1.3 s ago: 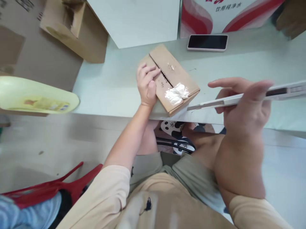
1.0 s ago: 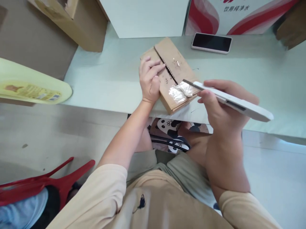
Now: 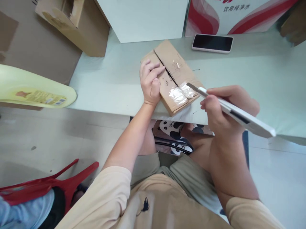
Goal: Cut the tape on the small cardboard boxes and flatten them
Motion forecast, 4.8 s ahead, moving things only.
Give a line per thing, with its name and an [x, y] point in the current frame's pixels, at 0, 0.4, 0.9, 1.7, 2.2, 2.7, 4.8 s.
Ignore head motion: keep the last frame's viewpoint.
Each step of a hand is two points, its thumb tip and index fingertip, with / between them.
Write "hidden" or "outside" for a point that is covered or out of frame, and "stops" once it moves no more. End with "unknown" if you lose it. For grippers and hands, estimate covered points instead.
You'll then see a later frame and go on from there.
small taped cardboard box: [172, 78] [173, 77] [172, 78] [150, 92] [157, 82] [164, 80] [163, 77]
white utility knife: [233, 111] [211, 112] [214, 110] [185, 102] [186, 99] [182, 101] [185, 101]
left hand: [156, 77]/[162, 71] [155, 77]/[163, 71] [156, 71]/[162, 70] [135, 98]/[129, 89] [136, 97]/[139, 87] unknown
right hand: [205, 95]/[199, 97] [188, 98]/[186, 97] [192, 100]/[190, 103] [186, 107]/[178, 105] [175, 104]/[173, 79] [175, 104]/[183, 82] [180, 100]/[183, 80]

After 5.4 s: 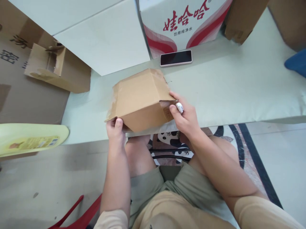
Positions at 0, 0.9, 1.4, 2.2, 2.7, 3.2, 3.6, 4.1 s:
small taped cardboard box: [141, 101] [143, 99] [143, 97] [145, 96] [145, 95] [144, 94] [144, 92] [147, 92]
white utility knife: [179, 107] [179, 105] [183, 101] [180, 103] [183, 103] [179, 106] [179, 107] [184, 103]
left hand: [119, 118]/[122, 113] [131, 118]/[125, 117] [126, 116]/[121, 116] [131, 117]/[126, 116] [130, 116]/[125, 116] [132, 116]/[127, 117] [131, 116]/[130, 116] [123, 120]/[125, 117]
right hand: [170, 106]/[167, 94] [171, 105]/[170, 92] [175, 102]/[174, 93] [171, 104]/[172, 98] [174, 102]/[178, 109] [172, 105]/[179, 112] [171, 105]/[176, 113] [176, 100]/[181, 109]

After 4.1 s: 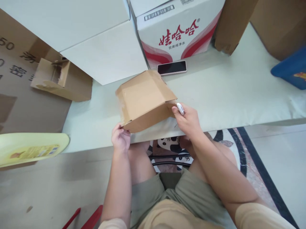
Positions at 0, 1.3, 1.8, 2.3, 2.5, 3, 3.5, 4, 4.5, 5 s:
small taped cardboard box: [146, 101] [156, 95] [195, 82] [257, 62] [231, 67] [223, 67] [242, 64] [204, 90] [178, 120] [131, 100]
white utility knife: [180, 109] [202, 105] [248, 111] outside [259, 100] [249, 104] [290, 118] outside [272, 97] [250, 99]
right hand: [173, 108]/[178, 115] [192, 97]/[185, 100] unknown

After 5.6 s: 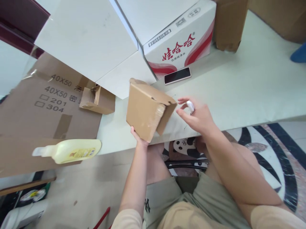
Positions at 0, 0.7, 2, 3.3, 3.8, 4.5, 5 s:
small taped cardboard box: [147, 107] [152, 107] [153, 113] [149, 120] [155, 135] [155, 131] [174, 116]
white utility knife: [190, 107] [178, 114] [181, 120] [186, 112] [188, 114] [191, 108] [204, 101]
right hand: [177, 110]/[176, 103] [173, 117]/[174, 103] [173, 117]/[165, 114] [178, 113]/[174, 110] [176, 119]/[173, 112] [176, 109]/[176, 113] [189, 97]/[190, 102]

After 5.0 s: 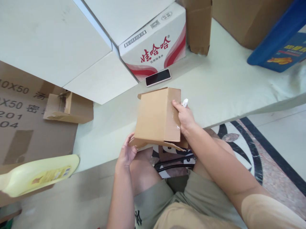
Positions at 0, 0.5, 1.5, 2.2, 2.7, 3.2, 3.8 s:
small taped cardboard box: [158, 120] [154, 122] [136, 123] [144, 138] [153, 139] [130, 119] [162, 84]
white utility knife: [185, 103] [182, 105] [175, 111] [166, 115] [180, 113] [186, 104] [184, 104]
left hand: [124, 144]/[133, 134] [124, 144]/[127, 136] [113, 139]/[120, 132] [111, 148]/[111, 135] [118, 140]/[121, 140] [104, 133]/[115, 130] [130, 119]/[126, 119]
right hand: [170, 100]/[172, 105] [169, 101]/[169, 106] [163, 108]/[164, 114] [161, 118]/[159, 114] [166, 123]/[171, 125] [169, 106]/[168, 109] [171, 98]/[181, 110]

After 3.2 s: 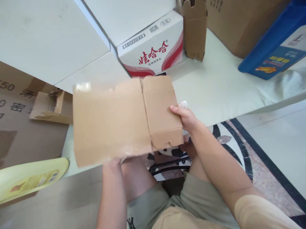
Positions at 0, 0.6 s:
small taped cardboard box: [127, 120] [160, 86]
left hand: [98, 134]/[109, 131] [126, 120]/[122, 120]
right hand: [167, 107]/[165, 111] [168, 100]/[178, 112]

